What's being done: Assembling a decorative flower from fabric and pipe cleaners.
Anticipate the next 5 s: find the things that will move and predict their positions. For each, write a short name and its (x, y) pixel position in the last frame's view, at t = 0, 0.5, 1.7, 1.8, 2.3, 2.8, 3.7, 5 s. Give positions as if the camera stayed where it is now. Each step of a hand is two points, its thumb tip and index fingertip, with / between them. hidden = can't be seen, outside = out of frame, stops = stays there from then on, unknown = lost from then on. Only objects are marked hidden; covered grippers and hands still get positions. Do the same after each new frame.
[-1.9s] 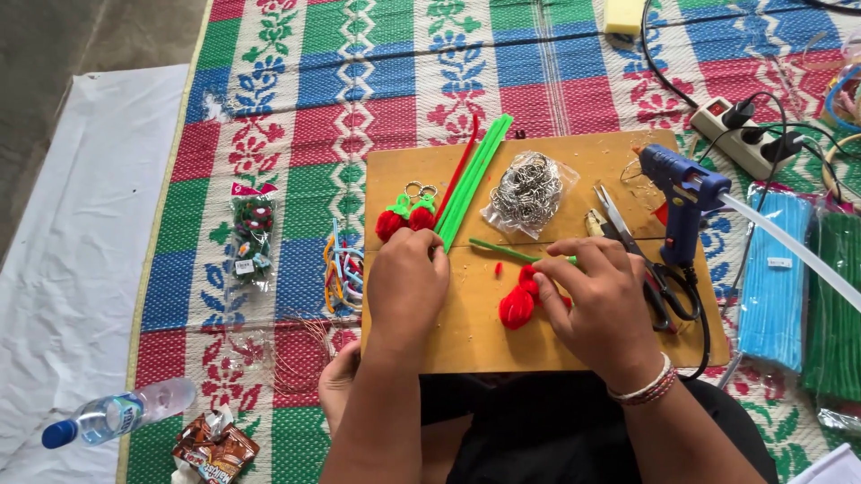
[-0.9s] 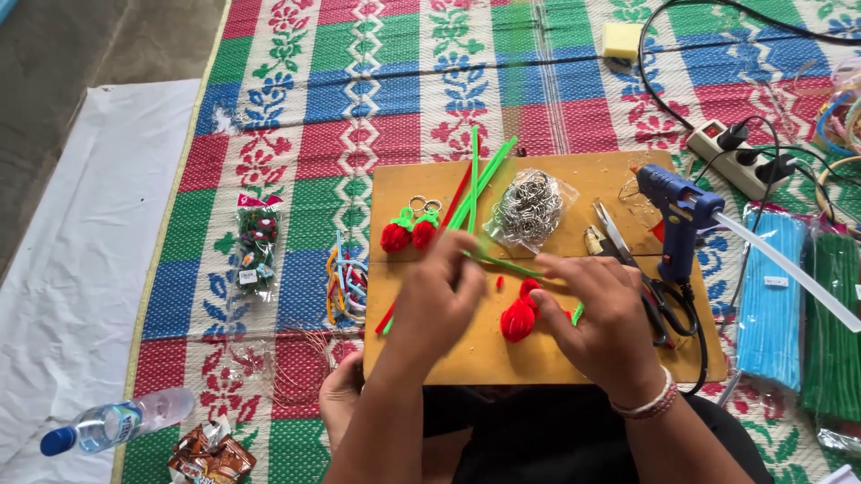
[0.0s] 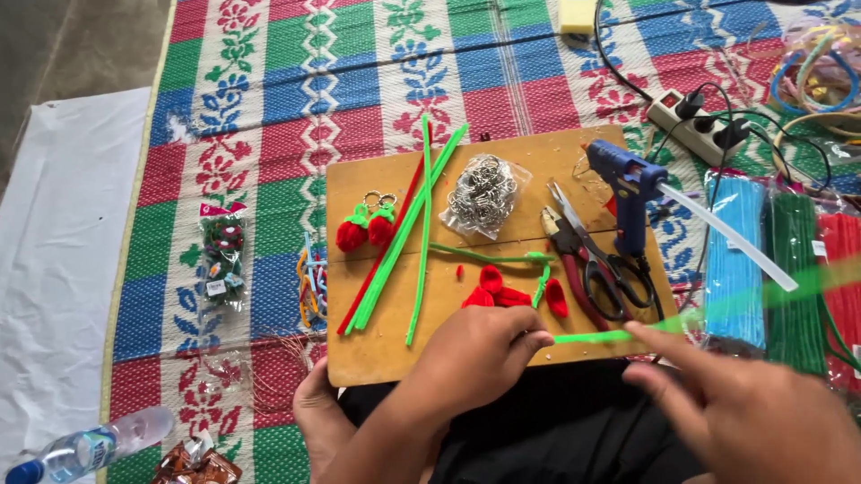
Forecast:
bright green pipe cleaner: (679, 323) (587, 304) (574, 251) (564, 284) (626, 319) (527, 293) (530, 311) (543, 329)
red-handled pliers: (573, 255) (573, 255) (531, 244) (525, 274) (530, 314) (486, 285) (483, 293) (515, 322)
left hand: (544, 341)/(534, 346) (516, 289)/(514, 290) (485, 274)/(461, 225) (519, 299)/(483, 223) (517, 339)/(514, 326) (497, 312)/(504, 293) (503, 310)/(486, 318) (522, 342)/(521, 331)
right hand: (646, 380)/(643, 329) (601, 327)/(608, 308) (575, 279)/(574, 262) (578, 304)/(577, 286) (595, 310)/(610, 268) (537, 319)/(531, 315) (561, 324)/(539, 308) (557, 328)/(561, 314)

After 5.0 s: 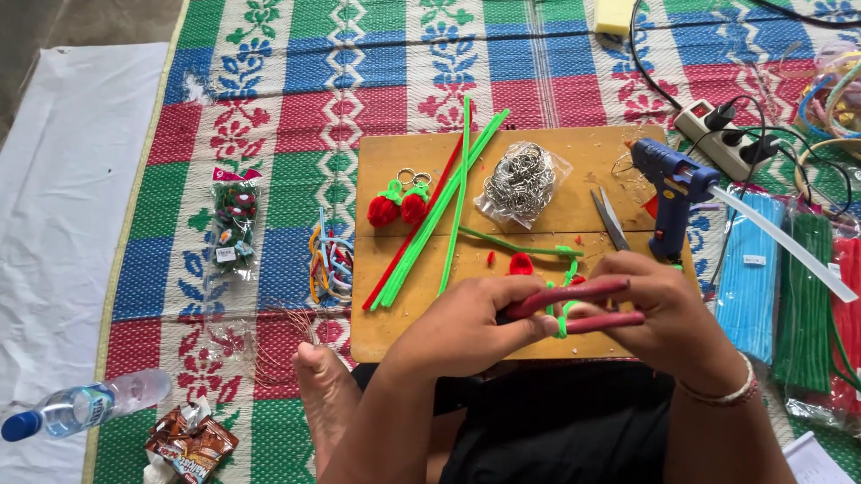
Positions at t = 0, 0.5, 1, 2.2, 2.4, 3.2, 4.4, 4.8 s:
bright green pipe cleaner: (562, 320) (558, 339) (562, 350) (552, 290) (552, 311) (545, 281) (560, 335) (555, 281)
red-handled pliers: (541, 309) (536, 330) (542, 340) (524, 280) (529, 298) (530, 301) (539, 328) (529, 285)
left hand: (545, 330)/(543, 320) (537, 345)/(536, 337) (536, 357)/(535, 348) (536, 294)/(550, 288) (535, 315)/(525, 326) (517, 309)/(526, 299) (536, 342)/(538, 336) (528, 298)/(534, 282)
right hand: (575, 321)/(580, 307) (599, 324)/(585, 328) (572, 335)/(570, 337) (580, 311)/(568, 290) (575, 320)/(564, 310) (565, 311)/(565, 294) (585, 333)/(574, 329) (562, 292)/(576, 289)

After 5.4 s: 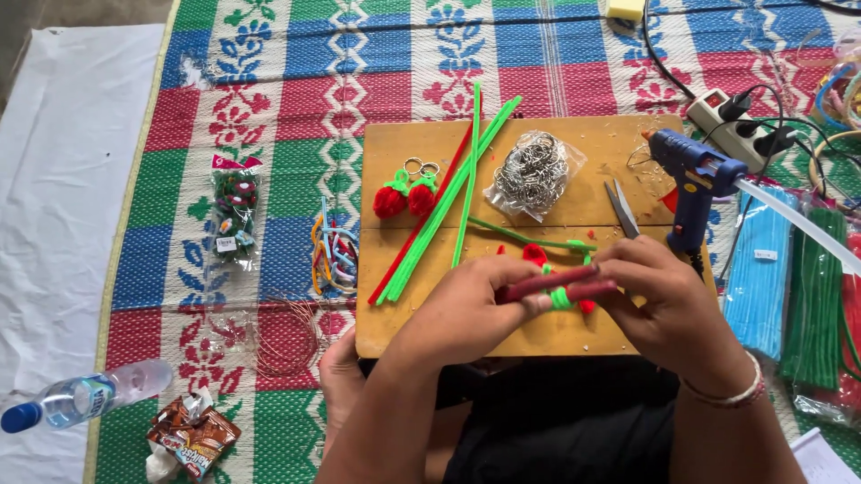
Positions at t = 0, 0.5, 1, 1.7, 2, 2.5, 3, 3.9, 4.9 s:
bright green pipe cleaner: (560, 297) (549, 299) (550, 277) (568, 365) (563, 372) (560, 374) (576, 332) (583, 336) (583, 328)
red-handled pliers: (527, 292) (529, 305) (511, 276) (530, 345) (528, 339) (528, 336) (542, 302) (543, 309) (537, 298)
left hand: (542, 305)/(536, 312) (519, 317)/(526, 312) (531, 286)/(531, 295) (538, 367)/(517, 352) (534, 371)/(511, 358) (535, 370)/(521, 351) (549, 343)/(549, 323) (588, 372)/(534, 326) (586, 370)/(517, 314)
right hand: (589, 300)/(575, 286) (568, 305)/(569, 301) (582, 304)/(570, 284) (583, 356)/(581, 347) (578, 363)/(566, 353) (560, 368)/(570, 372) (591, 322)/(559, 304) (603, 340)/(605, 329) (594, 324)/(585, 318)

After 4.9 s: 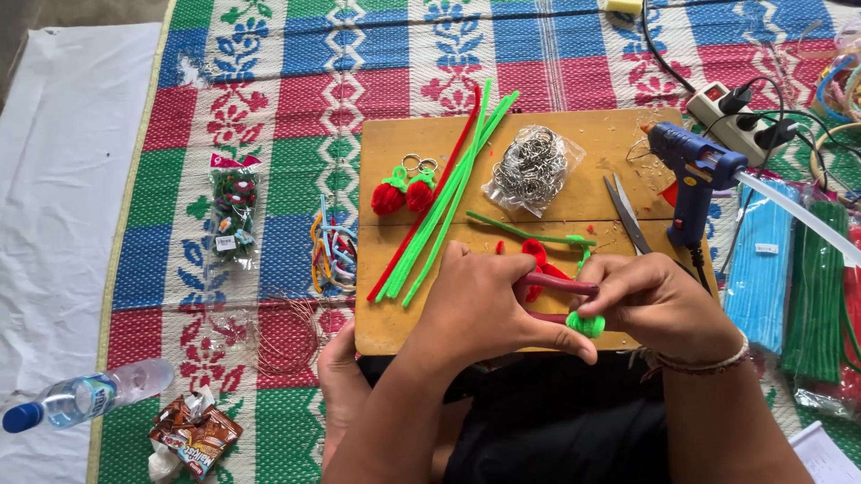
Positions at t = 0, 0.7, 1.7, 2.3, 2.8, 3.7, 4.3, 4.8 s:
bright green pipe cleaner: (585, 323) (579, 317) (572, 314) (612, 294) (593, 274) (584, 268) (583, 277) (582, 285)
red-handled pliers: (538, 293) (532, 288) (527, 289) (467, 241) (477, 237) (465, 257) stops
left hand: (588, 366)/(518, 309) (584, 341)/(508, 303) (579, 343)/(521, 299) (466, 268)/(460, 227) (478, 268)/(457, 239) (573, 280)/(574, 262) (572, 293)/(557, 286) (570, 284)/(564, 276)
right hand: (596, 319)/(587, 313) (590, 319)/(578, 308) (589, 314)/(584, 320) (628, 293)/(624, 290) (608, 281)/(603, 269) (585, 283)/(592, 252) (593, 295)/(588, 274) (598, 302)/(591, 278)

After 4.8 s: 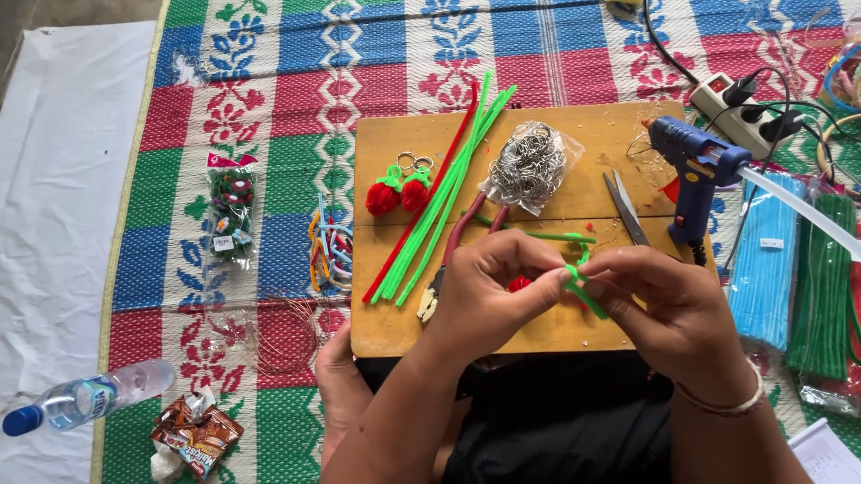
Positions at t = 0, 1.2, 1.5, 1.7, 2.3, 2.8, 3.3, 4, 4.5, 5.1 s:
bright green pipe cleaner: (577, 284) (575, 292) (578, 285) (580, 289) (584, 283) (583, 284) (586, 292) (586, 275) (583, 273) (593, 292)
left hand: (563, 283)/(557, 276) (567, 292)/(562, 289) (571, 288)/(567, 288) (576, 293)/(568, 291) (575, 299)/(577, 288) (573, 293)/(569, 291) (572, 299)/(573, 291) (574, 293)/(573, 281) (569, 286)/(563, 280) (586, 300)/(574, 297)
right hand: (594, 301)/(586, 276) (584, 311)/(582, 297) (586, 305)/(589, 294) (589, 311)/(595, 304) (591, 298)/(593, 286) (588, 299)/(594, 273) (587, 300)/(581, 279) (586, 279)/(589, 270) (602, 287)/(588, 277) (600, 302)/(594, 294)

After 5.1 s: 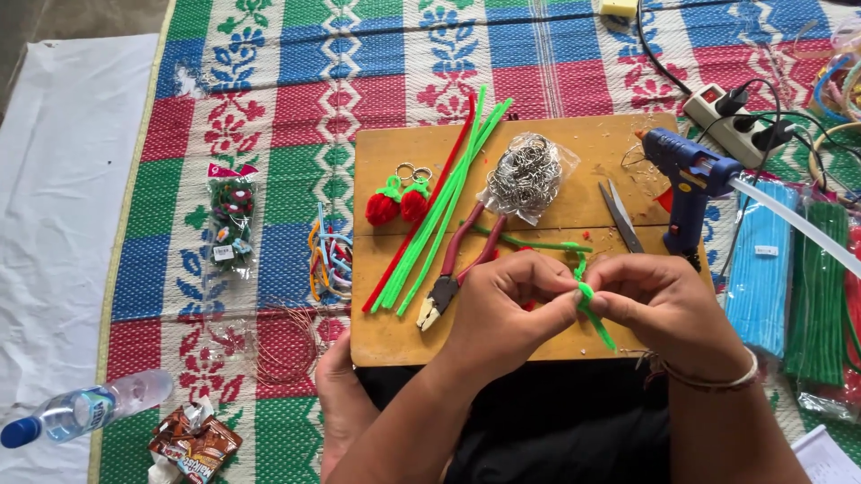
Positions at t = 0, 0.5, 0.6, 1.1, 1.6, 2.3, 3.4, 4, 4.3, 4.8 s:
bright green pipe cleaner: (587, 296) (569, 273) (568, 271) (581, 274) (581, 277) (587, 292) (572, 281) (567, 269) (568, 265) (575, 261)
left hand: (580, 303)/(568, 300) (554, 279)/(560, 252) (553, 275)/(561, 249) (568, 284)/(572, 264) (562, 289)/(572, 267) (568, 297)/(580, 280) (562, 283)/(561, 270) (558, 273)/(554, 260) (559, 274)/(554, 263) (568, 282)/(560, 274)
right hand: (594, 306)/(588, 297) (601, 300)/(590, 266) (595, 312)/(593, 272) (613, 282)/(618, 268) (603, 283)/(594, 266) (605, 294)/(593, 292) (584, 290)/(580, 276) (573, 290)/(572, 267) (564, 301)/(569, 267) (580, 286)/(587, 262)

